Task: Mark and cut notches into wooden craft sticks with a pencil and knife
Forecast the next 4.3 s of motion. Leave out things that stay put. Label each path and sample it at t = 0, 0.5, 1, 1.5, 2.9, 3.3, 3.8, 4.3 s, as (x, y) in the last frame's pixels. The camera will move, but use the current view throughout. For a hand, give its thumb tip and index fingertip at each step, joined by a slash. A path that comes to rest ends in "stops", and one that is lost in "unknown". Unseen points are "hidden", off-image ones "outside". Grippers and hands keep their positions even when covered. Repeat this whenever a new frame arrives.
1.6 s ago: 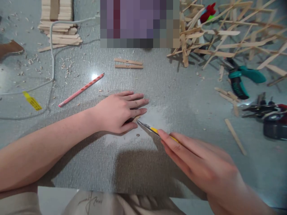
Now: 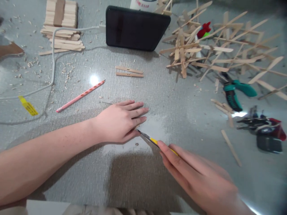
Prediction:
left hand: (141, 133)/(145, 120) (140, 133)/(145, 120) (140, 134)/(146, 120) (139, 140)/(146, 120) (136, 136)/(144, 120) (137, 135)/(145, 120) stops
right hand: (167, 157)/(161, 144) (170, 160)/(158, 146) (175, 162)/(159, 145) (178, 161)/(158, 144) (168, 154)/(160, 143) (164, 155)/(157, 144) (170, 160)/(155, 145) (171, 161)/(156, 148)

